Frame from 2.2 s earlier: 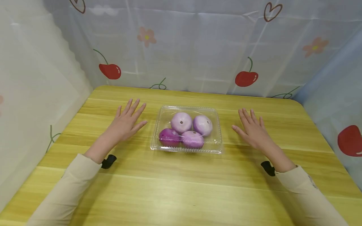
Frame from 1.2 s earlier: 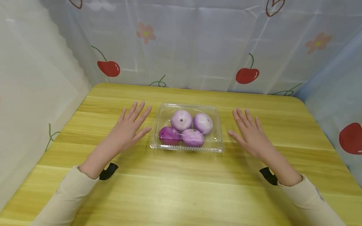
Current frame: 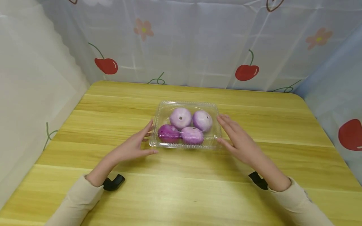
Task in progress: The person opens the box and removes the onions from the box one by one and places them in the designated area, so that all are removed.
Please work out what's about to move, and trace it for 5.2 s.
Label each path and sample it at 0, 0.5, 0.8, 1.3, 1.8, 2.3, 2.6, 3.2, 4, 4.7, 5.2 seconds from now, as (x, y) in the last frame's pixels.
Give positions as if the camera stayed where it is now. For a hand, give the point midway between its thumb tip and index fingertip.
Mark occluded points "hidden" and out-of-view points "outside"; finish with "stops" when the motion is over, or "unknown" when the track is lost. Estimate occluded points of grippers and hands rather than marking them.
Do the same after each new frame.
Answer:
left hand: (157, 135) (155, 135) (155, 136) (154, 139) (153, 142) (153, 144) (152, 145) (150, 148) stops
right hand: (218, 129) (209, 130) (198, 134) (172, 142) (161, 144) (161, 143) (163, 144) (158, 144) (155, 149) (152, 147) (153, 146)

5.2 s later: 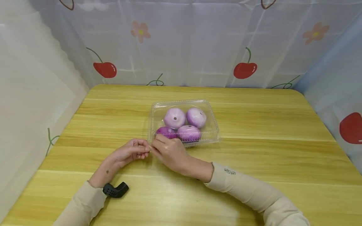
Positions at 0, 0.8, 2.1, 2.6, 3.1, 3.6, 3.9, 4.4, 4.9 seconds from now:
clear plastic clamshell box: (183, 123) (183, 123) (176, 124) (173, 123) (175, 118) (170, 118) (169, 119) stops
pale purple onion: (196, 117) (196, 117) (188, 115) (186, 114) (190, 114) (187, 115) (187, 115) stops
left hand: (149, 151) (149, 151) (147, 152) (141, 149) (142, 139) (170, 144) (186, 146) (194, 144) (195, 144)
right hand: (153, 147) (155, 144) (207, 136) (217, 132) (211, 135) (202, 138) (201, 138) (199, 141) (198, 142)

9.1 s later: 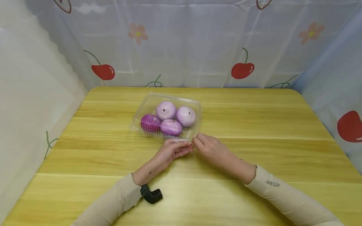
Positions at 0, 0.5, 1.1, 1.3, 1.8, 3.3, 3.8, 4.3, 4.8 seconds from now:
clear plastic clamshell box: (168, 117) (166, 119) (167, 119) (169, 119) (170, 119) (173, 122) (180, 121) (189, 119) (190, 120)
pale purple onion: (186, 116) (185, 118) (185, 118) (187, 119) (188, 119) (191, 123) (193, 126) (191, 130) (191, 131)
left hand: (191, 143) (191, 144) (192, 146) (195, 145) (195, 147) (198, 152) (187, 154) (166, 146) (161, 140)
right hand: (199, 141) (195, 142) (199, 137) (204, 127) (207, 102) (213, 95) (225, 103) (233, 127) (234, 139)

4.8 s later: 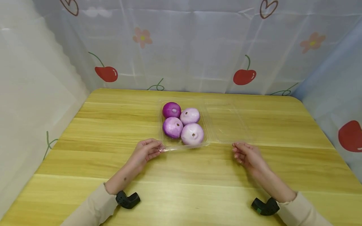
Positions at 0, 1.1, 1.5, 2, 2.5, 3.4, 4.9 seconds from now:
left hand: (162, 144) (155, 132) (157, 128) (163, 135) stops
right hand: (235, 144) (236, 124) (213, 116) (198, 121) (193, 128) (189, 131) (189, 126)

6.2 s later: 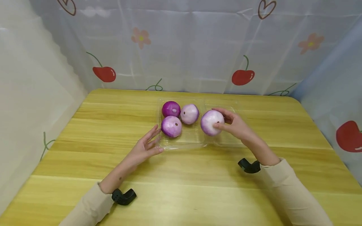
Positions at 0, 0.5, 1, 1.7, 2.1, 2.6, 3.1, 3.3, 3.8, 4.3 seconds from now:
pale purple onion: (213, 123) (229, 119) (248, 119) (269, 123) (271, 128) stops
right hand: (215, 117) (232, 115) (252, 114) (273, 119) (275, 122) (274, 121) (274, 122) (274, 122) (274, 111) (237, 103)

